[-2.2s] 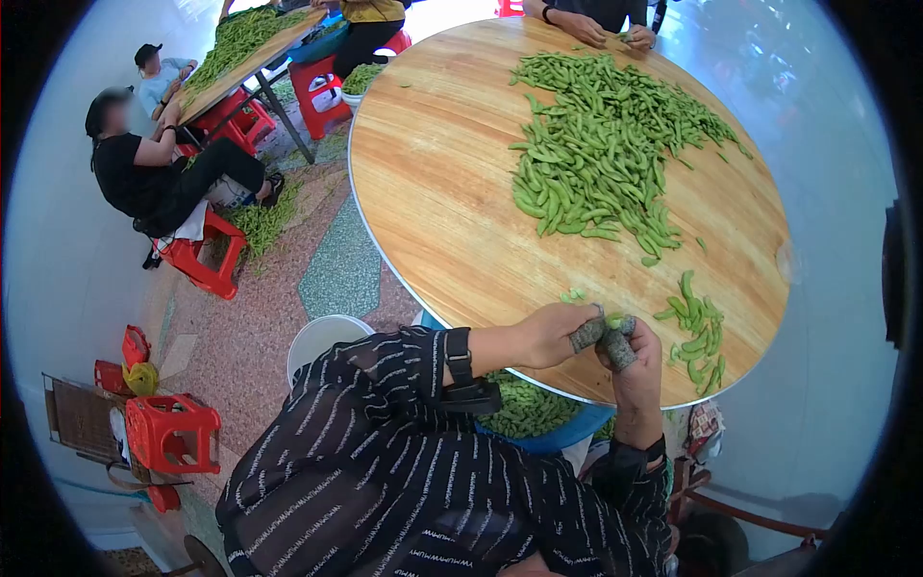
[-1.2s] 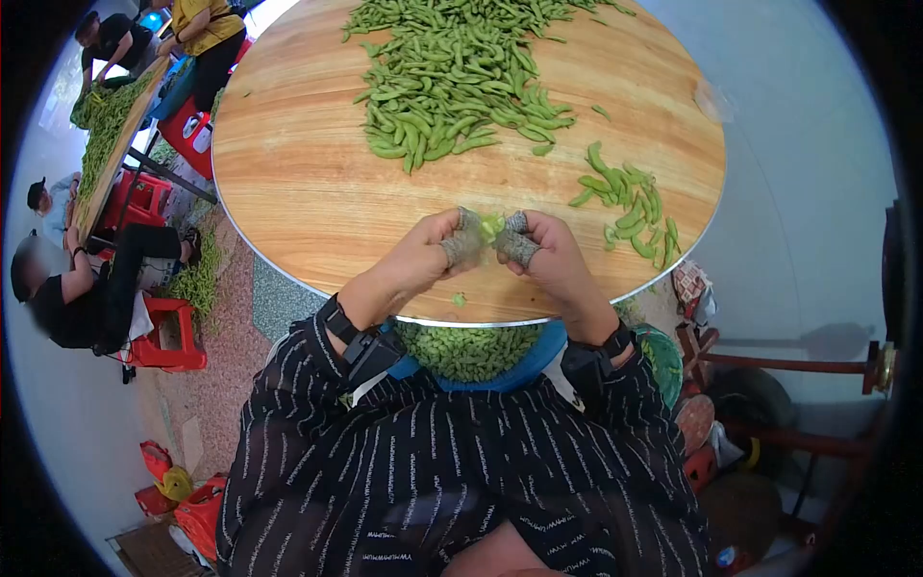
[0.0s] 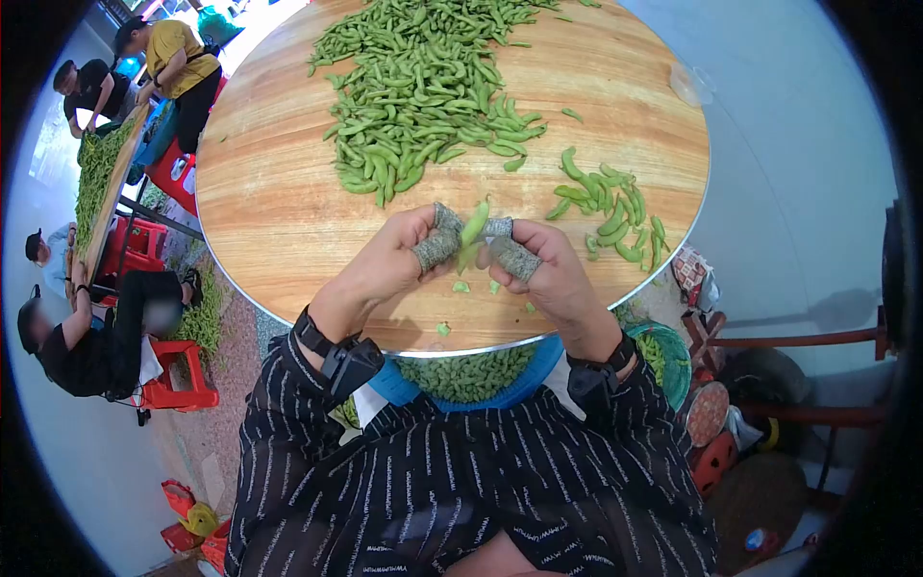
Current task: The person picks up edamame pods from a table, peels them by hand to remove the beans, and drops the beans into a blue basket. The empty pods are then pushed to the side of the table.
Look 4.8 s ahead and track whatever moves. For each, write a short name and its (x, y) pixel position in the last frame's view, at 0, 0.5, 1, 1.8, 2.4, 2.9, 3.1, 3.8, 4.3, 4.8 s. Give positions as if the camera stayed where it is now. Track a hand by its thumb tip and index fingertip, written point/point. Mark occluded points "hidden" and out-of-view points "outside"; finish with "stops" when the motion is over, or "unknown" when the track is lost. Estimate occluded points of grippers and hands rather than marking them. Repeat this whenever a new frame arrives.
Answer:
green edamame pod: (475, 225) (478, 251) (483, 250) (484, 245) (470, 255) (469, 253) (466, 254) (474, 250) (472, 250) (475, 260)
left hand: (456, 237)/(459, 239) (459, 272)/(475, 258) (463, 280)/(458, 252) (485, 247)/(482, 242) (464, 253)/(469, 251) (461, 255)/(463, 249) (457, 269)/(461, 259) (456, 260)/(459, 240) (449, 255)/(460, 242) (427, 248)/(429, 224)
right hand: (496, 263)/(481, 255) (494, 271)/(482, 270) (504, 275)/(491, 264) (499, 266)/(486, 263) (487, 281)/(487, 268) (489, 276)/(484, 259) (493, 281)/(486, 269) (496, 270)/(487, 263) (498, 261)/(488, 255) (608, 218)/(607, 200)

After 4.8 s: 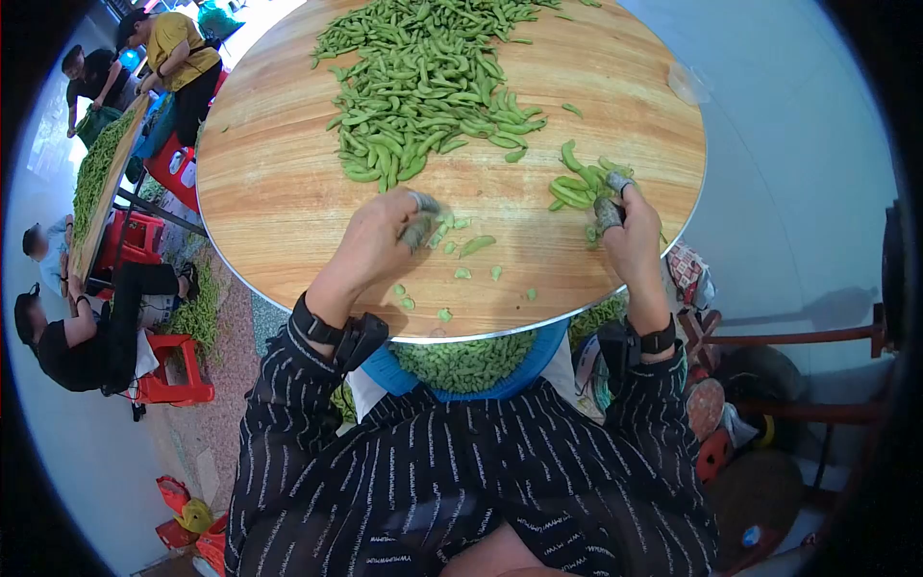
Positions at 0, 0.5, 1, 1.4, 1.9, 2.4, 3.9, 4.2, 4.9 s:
green edamame pod: (477, 245) (478, 242) (561, 215) stops
green edamame pod: hidden hidden hidden (437, 174) (476, 209) stops
left hand: (430, 233)/(432, 210) (428, 179)/(436, 168) (448, 149)/(440, 142) (434, 177)/(429, 171) (437, 180)/(439, 174) (435, 155)/(429, 149) (470, 236)/(475, 200) (443, 217)/(448, 202) (483, 248)/(476, 233)
right hand: (607, 208)/(606, 190) (502, 244)/(500, 236) (591, 227)/(584, 210) (531, 233)/(522, 218) (530, 224)/(523, 212) (528, 244)/(521, 232) (501, 246)/(490, 231) (509, 223)/(501, 216) (532, 246)/(526, 224)

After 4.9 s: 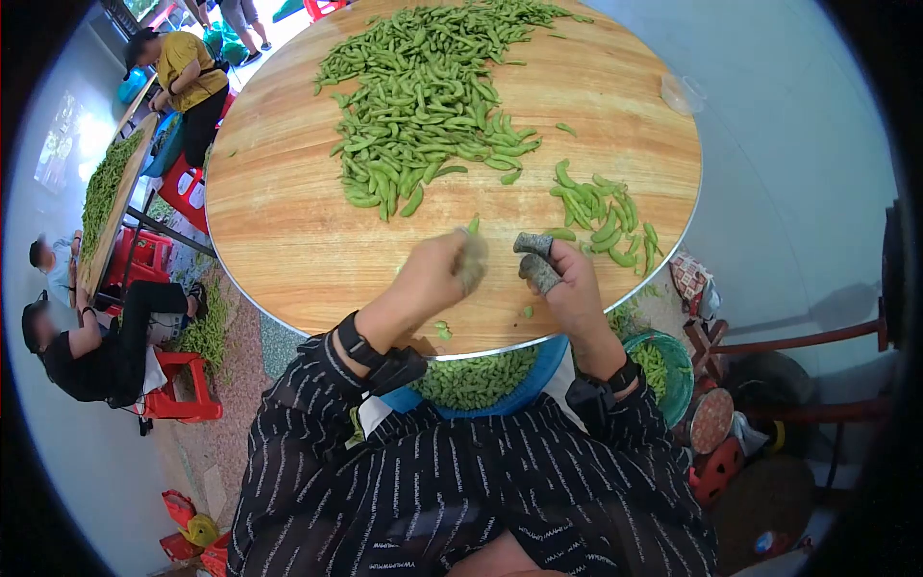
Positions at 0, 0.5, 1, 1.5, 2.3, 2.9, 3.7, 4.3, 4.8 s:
green edamame pod: (472, 263) (486, 266) (483, 265) (483, 269) (484, 253) (460, 260) (453, 252) (489, 225) (554, 216)
left hand: (479, 268)/(472, 254) (461, 287)/(465, 256) (465, 293)/(454, 274) (464, 299)/(454, 282) (474, 270)/(478, 276) (460, 259)/(452, 246) (465, 279)/(462, 235) (435, 262)/(439, 246) (479, 248)/(467, 241)
right hand: (525, 265)/(519, 244) (497, 278)/(488, 256) (504, 281)/(488, 275) (500, 285)/(489, 273) (496, 267)/(487, 262) (482, 276)/(474, 267) (472, 268)/(459, 258) (511, 228)/(501, 219) (575, 220)/(567, 213)

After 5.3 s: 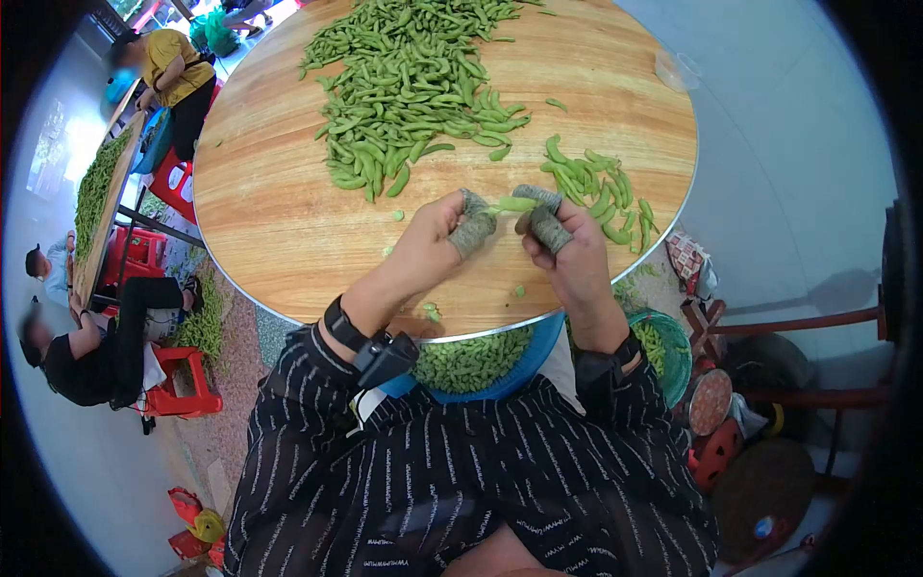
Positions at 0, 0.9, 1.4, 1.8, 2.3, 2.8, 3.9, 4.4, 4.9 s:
green edamame pod: (512, 205) (508, 238) (502, 239) (497, 237) (478, 247) (520, 180) stops
left hand: (491, 227)/(489, 226) (490, 274)/(477, 252) (484, 269)/(477, 247) (469, 237)/(469, 240) (444, 256)/(456, 253) (454, 238)/(456, 243) (465, 260)/(469, 239) (464, 210)/(463, 203) (460, 213)/(446, 207)
right hand: (536, 216)/(524, 202) (498, 256)/(492, 245) (492, 258)/(486, 244) (487, 254)/(480, 245) (478, 266)/(473, 251) (478, 260)/(470, 243) (500, 248)/(495, 237) (502, 231)/(492, 217) (501, 241)/(498, 228)

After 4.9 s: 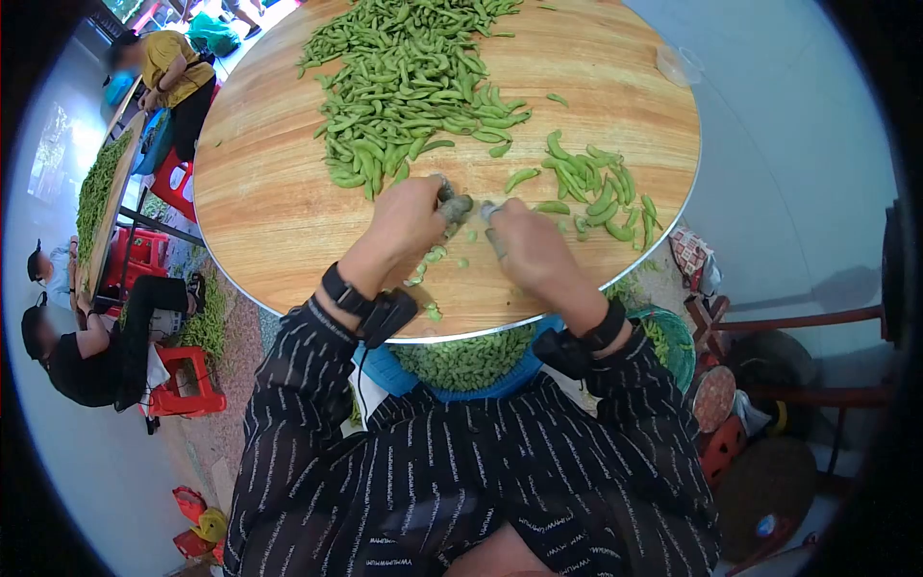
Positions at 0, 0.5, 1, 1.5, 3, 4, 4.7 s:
green edamame pod: (465, 211) (469, 214) (479, 246) (478, 239) (444, 243) (452, 242) (555, 170)
left hand: (459, 211)/(446, 204) (461, 228)/(466, 227) (469, 247)/(468, 253) (470, 263)/(457, 242) (439, 246)/(451, 232) (445, 242)/(450, 228) (426, 233)/(438, 222)
right hand: (502, 238)/(498, 226) (502, 245)/(491, 222) (494, 258)/(487, 256) (497, 248)/(489, 237) (468, 273)/(469, 256) (462, 253)/(456, 245) (570, 186)/(569, 174)

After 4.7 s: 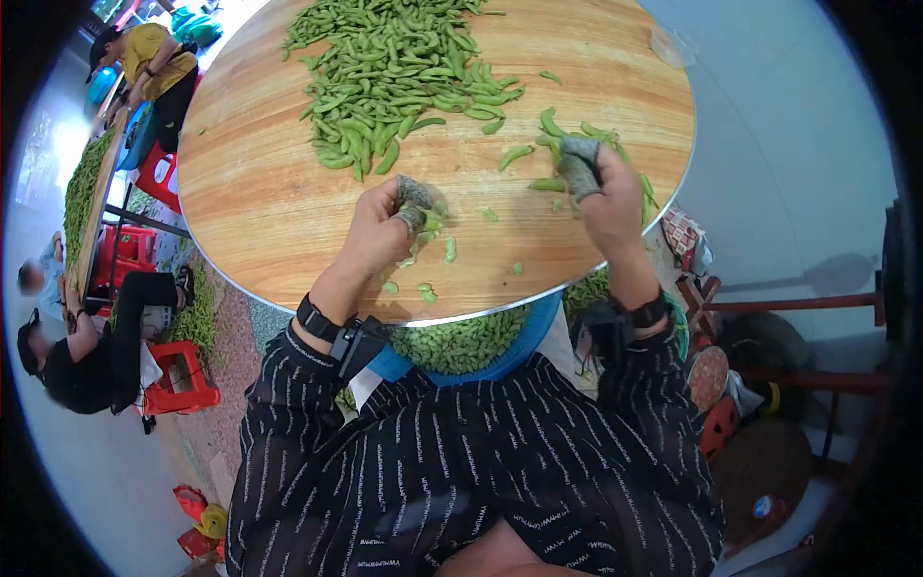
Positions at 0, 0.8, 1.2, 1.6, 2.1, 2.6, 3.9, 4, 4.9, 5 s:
green edamame pod: (388, 157) (388, 157) (385, 154) (411, 165) (448, 215) (452, 218) (471, 197) (510, 177) (528, 156) (528, 156)
left hand: (419, 212)/(431, 201) (451, 207)/(457, 198) (374, 172)/(370, 165) (396, 185)/(388, 173) (429, 232)/(420, 218) (431, 252)/(427, 217) (419, 250)/(429, 234) (410, 245)/(421, 223) (364, 207)/(363, 194) (364, 206)/(364, 192)
right hand: (569, 162)/(567, 151) (501, 191)/(500, 174) (487, 226)/(484, 211) (467, 221)/(458, 201) (473, 240)/(454, 226) (474, 239)/(460, 231) (487, 211)/(480, 202) (536, 191)/(530, 177) (444, 239)/(431, 223) (448, 240)/(433, 225)

